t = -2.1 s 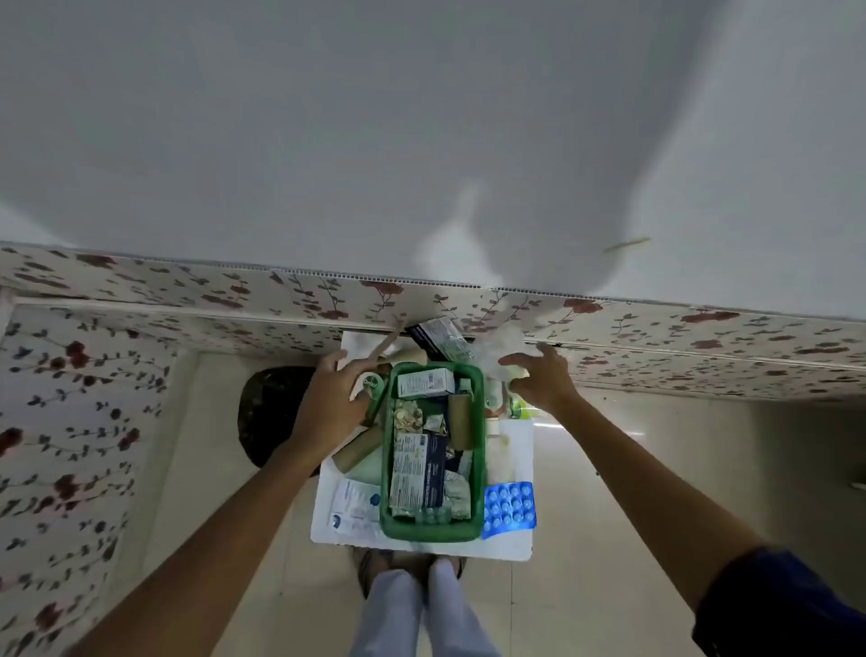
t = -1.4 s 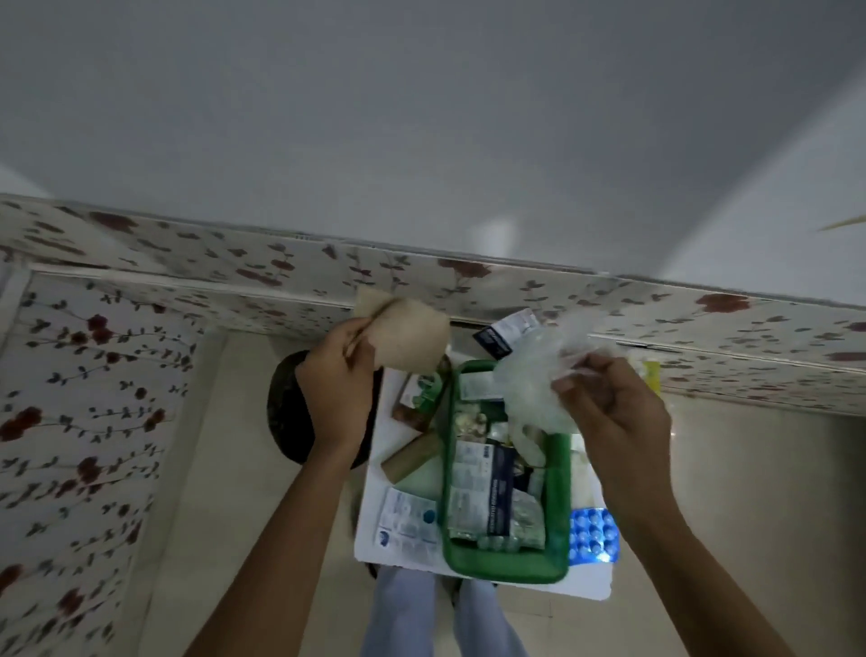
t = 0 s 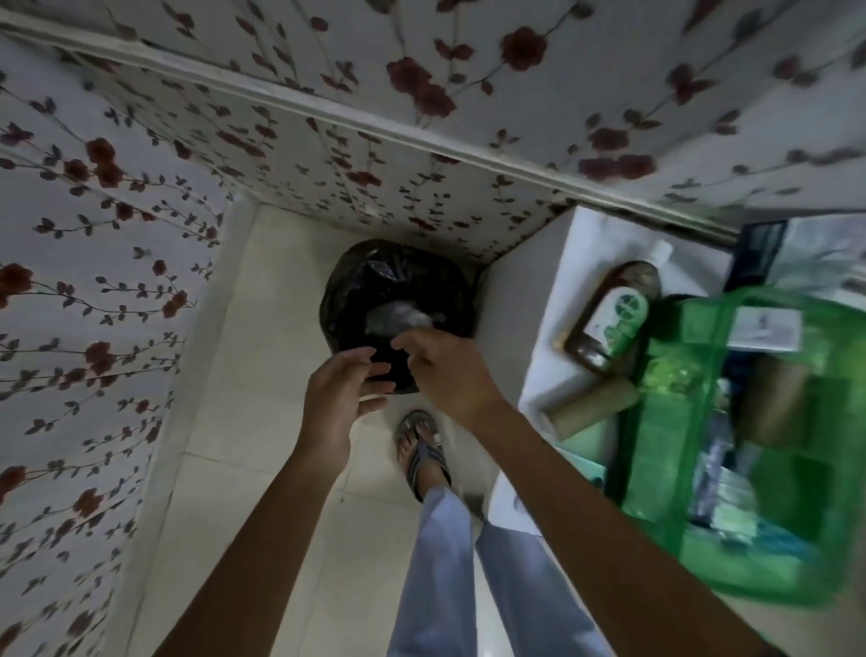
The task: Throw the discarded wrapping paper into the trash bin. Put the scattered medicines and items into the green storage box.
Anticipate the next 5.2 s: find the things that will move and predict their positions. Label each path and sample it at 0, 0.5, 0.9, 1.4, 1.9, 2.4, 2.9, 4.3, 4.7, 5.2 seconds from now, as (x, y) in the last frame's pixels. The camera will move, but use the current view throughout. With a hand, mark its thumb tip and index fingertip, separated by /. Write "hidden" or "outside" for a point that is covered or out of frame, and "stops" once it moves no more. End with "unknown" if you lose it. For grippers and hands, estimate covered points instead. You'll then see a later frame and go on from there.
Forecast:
brown bandage roll: (590, 406) (599, 406) (580, 409) (778, 487) (824, 441) (824, 441) (824, 441) (824, 441) (824, 441) hidden
blue pill blister pack: (818, 545) (818, 545) (818, 545) (829, 563) outside outside stops
silver pill blister pack: (579, 471) (579, 471) (579, 471) (593, 484) (608, 498) (626, 515) (613, 507) outside stops
white gauze roll: (846, 479) (846, 479) (846, 479) (846, 479) (838, 472) (831, 465) (825, 459) (722, 541) stops
green and yellow cotton swab packet: outside outside outside outside outside outside outside outside outside (827, 420)
large brown Dettol bottle: (616, 314) (616, 314) (616, 314) (616, 314) (616, 314) (616, 314) (616, 314) (644, 309) (588, 285) (542, 320)
left hand: (366, 365)/(379, 351) (582, 417)/(563, 387) (573, 435)/(548, 417) (780, 532)/(739, 486) (781, 473)/(739, 404) (703, 535)/(541, 472) (570, 469)/(543, 473) (689, 345)/(696, 304) (626, 332)/(601, 281) (596, 349)/(559, 317)
right hand: (419, 351)/(396, 339) outside outside (807, 561)/(821, 525) outside outside (821, 475)/(842, 472) outside outside (773, 463)/(835, 386)

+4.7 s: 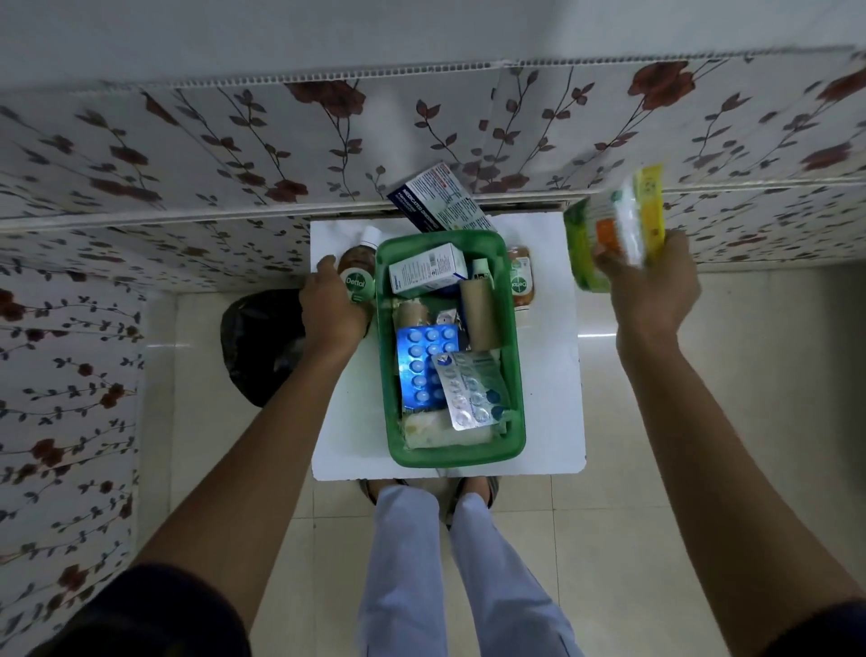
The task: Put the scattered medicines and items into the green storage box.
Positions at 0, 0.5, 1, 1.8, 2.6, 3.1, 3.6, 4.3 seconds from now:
green and yellow cotton swab packet: (616, 229) (437, 313) (428, 313) (441, 309) stops
large brown Dettol bottle: (356, 274) (308, 311) (347, 313) (440, 390) (428, 394) stops
small amber Dettol bottle: (521, 276) (521, 276) (521, 276) (521, 276) (527, 260) (554, 288) (483, 384) (447, 406)
navy and white medicine packet: (440, 202) (440, 202) (440, 202) (440, 202) (440, 202) (433, 199) (362, 260) (418, 323)
left hand: (368, 299)/(340, 268) (324, 319)/(295, 305) (354, 325)/(337, 293) (437, 406)/(418, 343) (411, 255)/(383, 219) (418, 197)/(419, 192) (318, 247)/(304, 235) (403, 267)/(394, 236)
right hand: (593, 248)/(634, 243) (449, 358)/(470, 288) (450, 332)/(434, 314) (520, 325)/(501, 318) (517, 276)/(543, 266) (528, 292)/(558, 265) (498, 390)/(489, 359) (517, 330)/(517, 294)

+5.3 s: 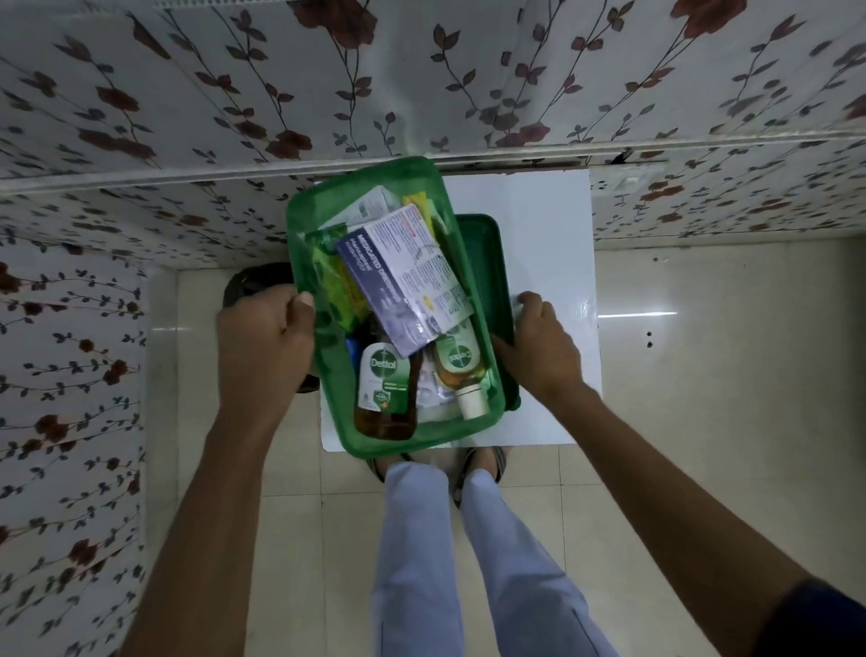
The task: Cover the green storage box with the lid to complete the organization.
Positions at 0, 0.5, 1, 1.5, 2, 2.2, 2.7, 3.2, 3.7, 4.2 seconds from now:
green storage box: (395, 306) (435, 315) (453, 305) (465, 310) stops
green lid with yellow label: (484, 301) (561, 254) (521, 274) (459, 302) (455, 303) (457, 306) (471, 294) (470, 302) stops
left hand: (306, 288)/(309, 317) (358, 295)/(359, 319) (371, 265)/(394, 259) (367, 248)/(396, 255) (405, 277)/(407, 268) (398, 241)/(403, 230) (432, 209)/(415, 200) (443, 294)/(418, 258) (455, 384)/(421, 331) (451, 393)/(422, 338)
right hand: (488, 331)/(518, 301) (611, 257)/(615, 252) (498, 284)/(517, 245) (463, 312)/(525, 222) (457, 315)/(509, 230) (500, 204)/(521, 182) (506, 189)/(520, 176) (498, 305)/(518, 249) (501, 384)/(527, 300) (509, 389)/(535, 309)

